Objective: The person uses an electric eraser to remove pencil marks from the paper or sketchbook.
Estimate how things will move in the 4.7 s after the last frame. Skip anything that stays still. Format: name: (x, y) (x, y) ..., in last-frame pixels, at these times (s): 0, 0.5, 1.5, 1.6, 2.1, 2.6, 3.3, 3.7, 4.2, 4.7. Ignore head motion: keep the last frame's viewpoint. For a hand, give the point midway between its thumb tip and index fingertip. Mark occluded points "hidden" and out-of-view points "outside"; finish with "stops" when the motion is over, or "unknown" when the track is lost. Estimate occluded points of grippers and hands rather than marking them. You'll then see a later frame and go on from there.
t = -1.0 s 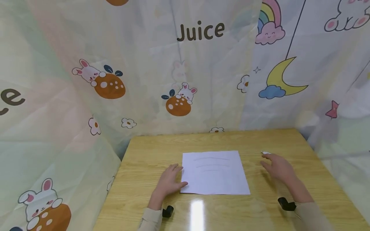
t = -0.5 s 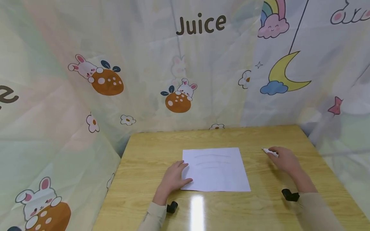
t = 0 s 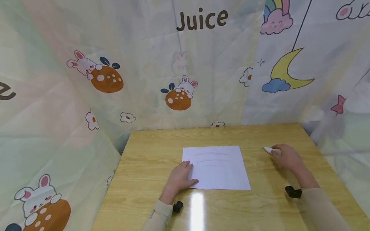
white electric eraser pen: (273, 151) (271, 151) (274, 150) (273, 151) (267, 146) (262, 148) (249, 153) (245, 155) (242, 154) (239, 154)
right hand: (274, 150) (276, 149) (274, 153) (273, 154) (266, 149) (258, 148) (246, 155) (243, 157) (240, 157) (238, 157)

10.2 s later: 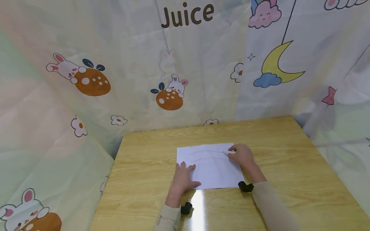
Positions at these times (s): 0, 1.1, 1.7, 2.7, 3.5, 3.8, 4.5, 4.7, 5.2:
left hand: (199, 176) (198, 176) (199, 176) (199, 175) (199, 176) (199, 177) (199, 176) (199, 174) (200, 169)

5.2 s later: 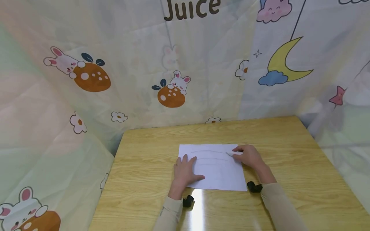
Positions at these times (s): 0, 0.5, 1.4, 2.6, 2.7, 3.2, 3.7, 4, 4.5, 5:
white electric eraser pen: (237, 153) (233, 153) (236, 153) (231, 151) (232, 152) (232, 152) (229, 152) (229, 153) (226, 152) (228, 150)
left hand: (201, 168) (206, 169) (205, 169) (196, 173) stops
right hand: (235, 154) (232, 155) (235, 155) (230, 152) (230, 153) (231, 153) (229, 153) stops

